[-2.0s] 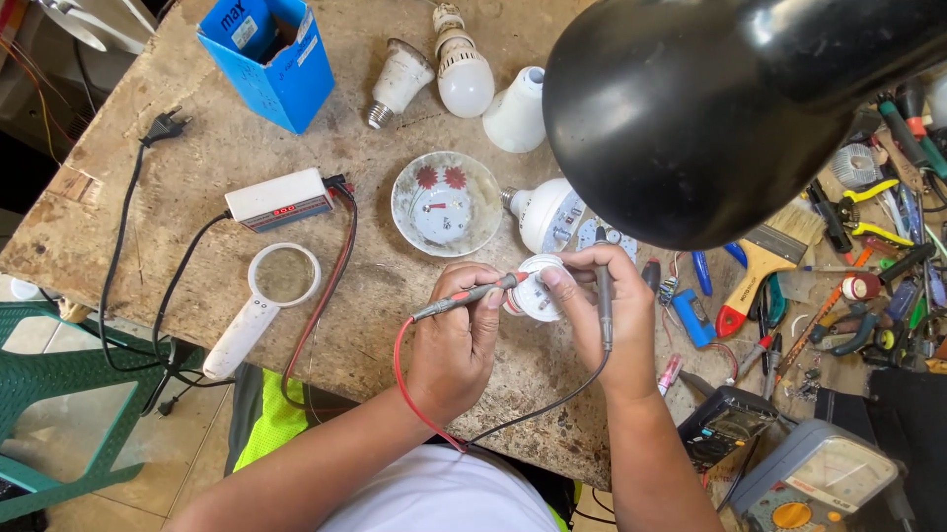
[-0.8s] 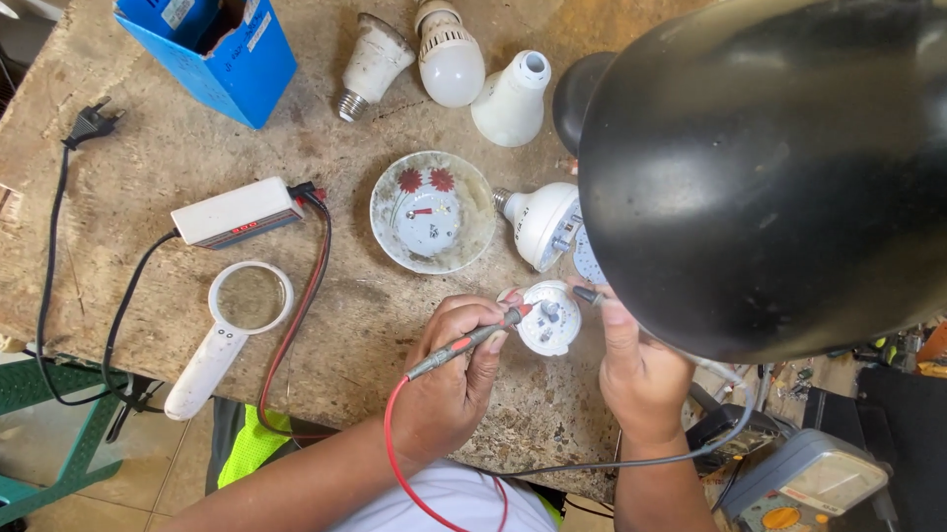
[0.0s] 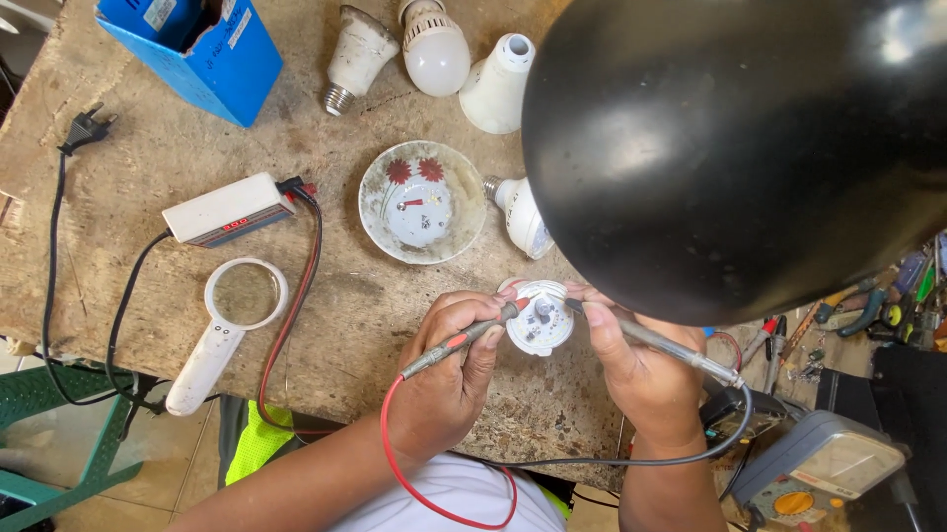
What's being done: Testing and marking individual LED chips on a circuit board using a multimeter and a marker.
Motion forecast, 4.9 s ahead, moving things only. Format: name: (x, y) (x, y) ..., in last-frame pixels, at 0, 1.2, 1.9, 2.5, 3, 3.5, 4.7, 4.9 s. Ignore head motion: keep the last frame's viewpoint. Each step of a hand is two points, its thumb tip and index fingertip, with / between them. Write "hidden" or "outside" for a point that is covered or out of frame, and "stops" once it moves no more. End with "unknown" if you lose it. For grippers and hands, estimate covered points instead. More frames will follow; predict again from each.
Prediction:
red test probe: (463, 338) (477, 300) (468, 306) (465, 311) (463, 311) (466, 313) stops
black test probe: (651, 338) (660, 333) (721, 342) (655, 317) (657, 315) (655, 318) (660, 305) (659, 303)
left hand: (492, 334)/(496, 312) (511, 306)/(518, 287) (494, 309)/(501, 287) (487, 315)/(497, 289) (488, 312)/(499, 293) stops
right hand: (594, 302)/(574, 295) (598, 299)/(598, 287) (598, 290)/(617, 265) (600, 289)/(594, 290) (601, 287)/(597, 280) (593, 287)/(584, 288) (599, 279)/(587, 286) (598, 278)/(586, 284)

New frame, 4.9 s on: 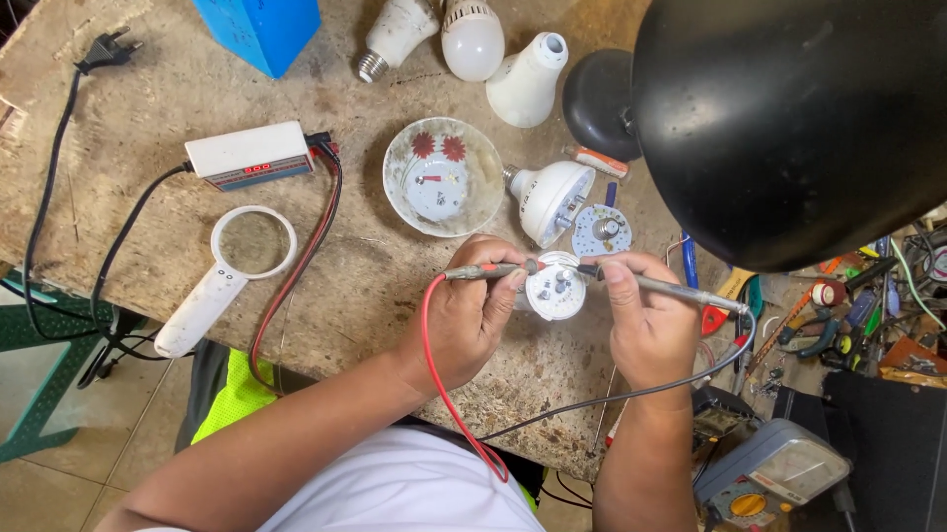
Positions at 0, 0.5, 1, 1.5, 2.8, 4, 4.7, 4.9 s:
white bulb body with exposed LED board: (555, 287) (557, 287) (564, 285) (564, 284) (573, 285) stops

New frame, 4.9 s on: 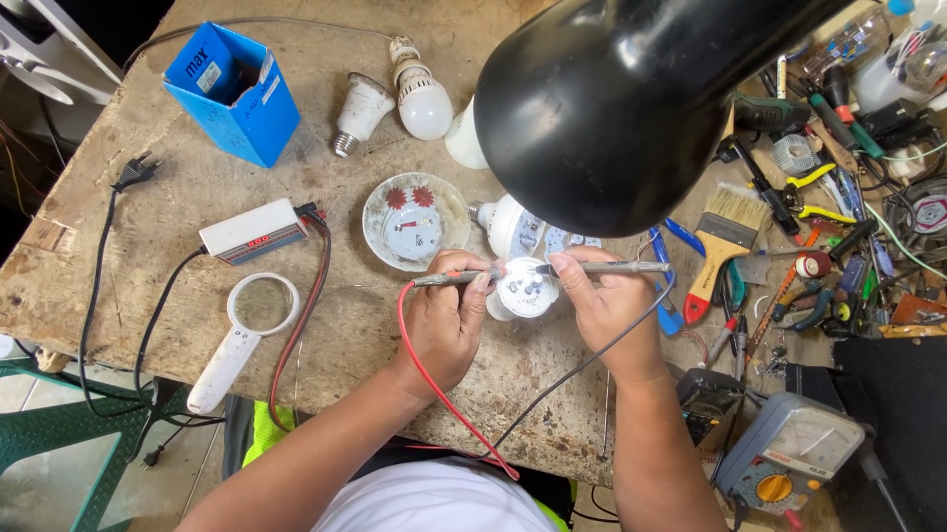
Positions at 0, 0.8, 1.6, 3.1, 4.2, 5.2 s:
black test probe: (604, 266) (610, 267) (608, 268) (610, 273) (568, 321) (556, 335)
right hand: (557, 256)/(554, 264) (567, 251)/(560, 261) (566, 250)/(564, 258) (567, 254)/(564, 264) (514, 316)/(545, 311) (508, 324)/(530, 319)

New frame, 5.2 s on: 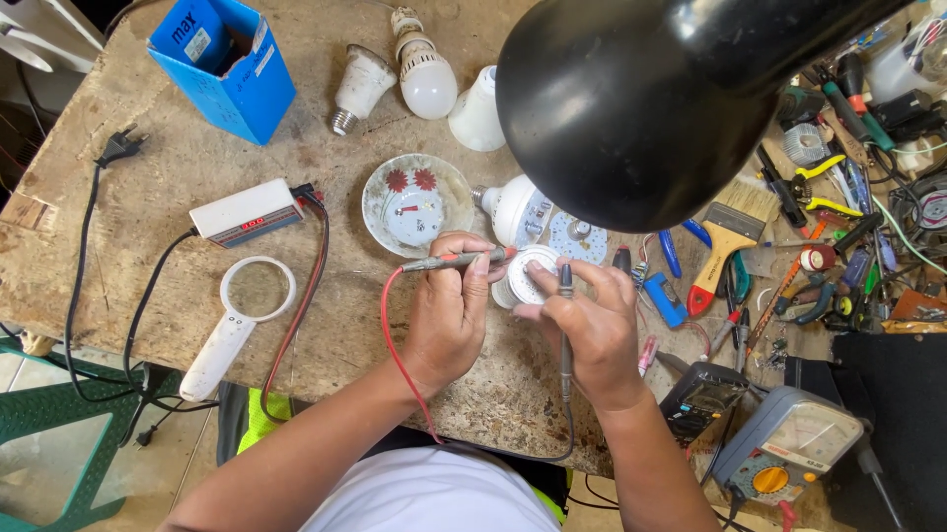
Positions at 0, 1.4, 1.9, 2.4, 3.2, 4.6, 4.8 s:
red test probe: (456, 260) (468, 275) (473, 277) (473, 278) (470, 279) (472, 270) (477, 271)
black test probe: (565, 328) (650, 275) (647, 273) (625, 271) stops
left hand: (480, 258)/(487, 249) (491, 271)/(492, 264) (497, 275)/(501, 265) stops
right hand: (516, 316)/(539, 311) (573, 262)/(570, 248) (574, 261)/(569, 246) (568, 261)/(564, 244) (570, 257)/(560, 249) (578, 260)/(568, 254) (579, 259)/(570, 260)

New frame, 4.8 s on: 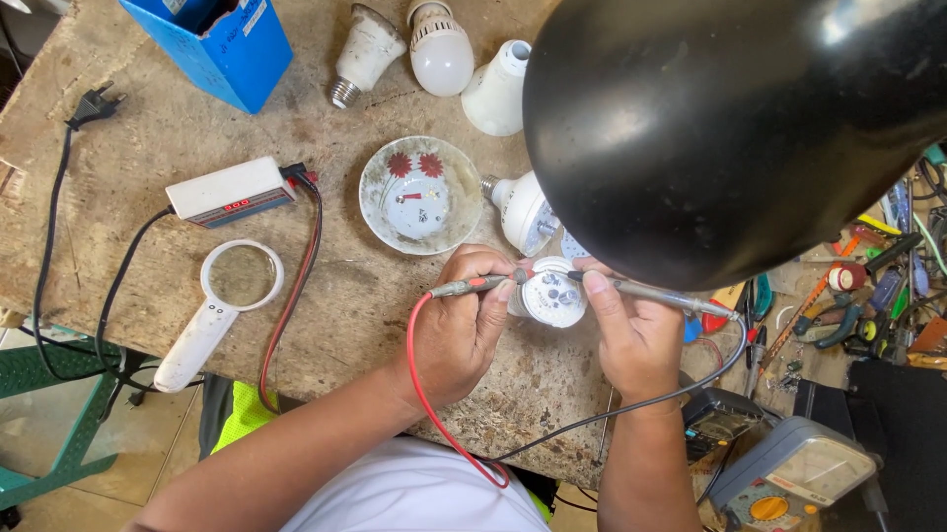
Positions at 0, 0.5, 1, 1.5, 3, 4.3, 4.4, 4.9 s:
red test probe: (479, 282) (485, 287) (486, 285) (485, 281) (479, 275) (493, 277) stops
black test probe: (653, 294) (654, 297) (657, 297) (662, 296) (671, 299) stops
white bulb body with exposed LED board: (553, 293) (556, 294) (555, 293) (562, 294) (565, 297) (568, 297) stops
left hand: (507, 285)/(508, 274) (514, 289)/(514, 277) (516, 287)/(517, 275) (514, 287)/(516, 273) (508, 278)/(513, 268) (520, 281)/(524, 268) (522, 281)/(526, 268) (534, 283)/(536, 268)
right hand: (595, 273)/(584, 272) (594, 279)/(586, 277) (594, 274)/(585, 272) (602, 277)/(597, 258) (615, 272)/(596, 271) (607, 275)/(593, 274) (607, 273)/(593, 276) (611, 276)/(601, 278)

